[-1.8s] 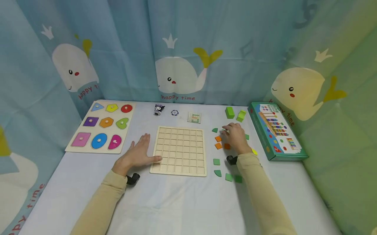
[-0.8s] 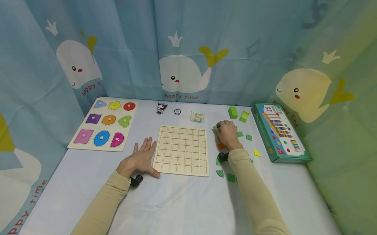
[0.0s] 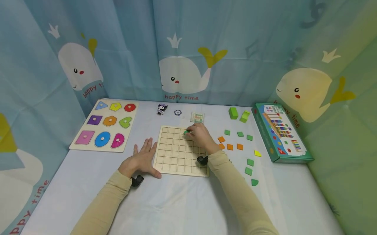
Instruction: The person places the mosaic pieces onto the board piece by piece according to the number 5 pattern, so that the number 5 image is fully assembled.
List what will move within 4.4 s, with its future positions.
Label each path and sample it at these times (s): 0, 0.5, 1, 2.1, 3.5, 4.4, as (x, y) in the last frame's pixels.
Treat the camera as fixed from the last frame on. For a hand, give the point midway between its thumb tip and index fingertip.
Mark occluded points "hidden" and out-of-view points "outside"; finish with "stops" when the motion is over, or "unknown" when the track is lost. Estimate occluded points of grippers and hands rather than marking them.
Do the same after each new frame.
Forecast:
green quarter-circle mosaic piece: (186, 133) (179, 138) (177, 139) (176, 135) stops
right hand: (194, 133) (186, 137) (185, 138) (183, 136) (233, 136) (230, 138)

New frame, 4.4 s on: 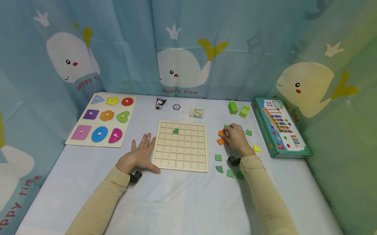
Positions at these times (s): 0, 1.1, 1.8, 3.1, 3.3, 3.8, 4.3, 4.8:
orange square mosaic piece: (221, 133) (192, 133) (177, 136) stops
right hand: (230, 134) (199, 134) (184, 136) (184, 137) (187, 136) (214, 133) (231, 140) (228, 142)

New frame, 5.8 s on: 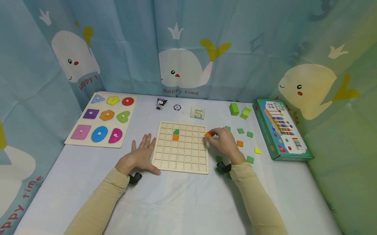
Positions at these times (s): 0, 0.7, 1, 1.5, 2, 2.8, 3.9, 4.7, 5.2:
orange square mosaic piece: (208, 134) (185, 140) (177, 142) stops
green square mosaic piece: (227, 129) (227, 129) (227, 129) (227, 129) (227, 129) (227, 129) (227, 128) (222, 127) (200, 131)
right hand: (215, 136) (192, 141) (185, 143) (182, 144) (181, 144) (214, 136) (235, 129) (230, 127) (208, 132)

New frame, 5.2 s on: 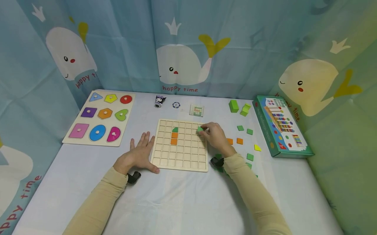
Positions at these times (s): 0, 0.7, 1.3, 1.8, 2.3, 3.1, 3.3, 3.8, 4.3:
green square mosaic piece: (200, 129) (185, 130) (182, 130) stops
right hand: (207, 130) (193, 130) (189, 130) (188, 130) (207, 127) (246, 126) (248, 127) (249, 129) (245, 126)

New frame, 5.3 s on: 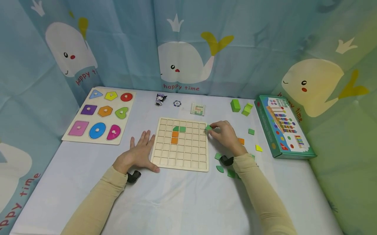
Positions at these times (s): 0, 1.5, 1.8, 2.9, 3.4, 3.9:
green square mosaic piece: (208, 128) (190, 130) stops
right hand: (217, 129) (198, 130) (197, 130) (224, 126) (254, 125) (260, 130)

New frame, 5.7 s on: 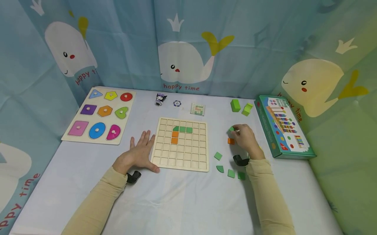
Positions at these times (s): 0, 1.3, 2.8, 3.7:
green square mosaic piece: (232, 129) (202, 130) (196, 130) (196, 130)
right hand: (240, 130) (210, 131) (203, 129) (234, 134)

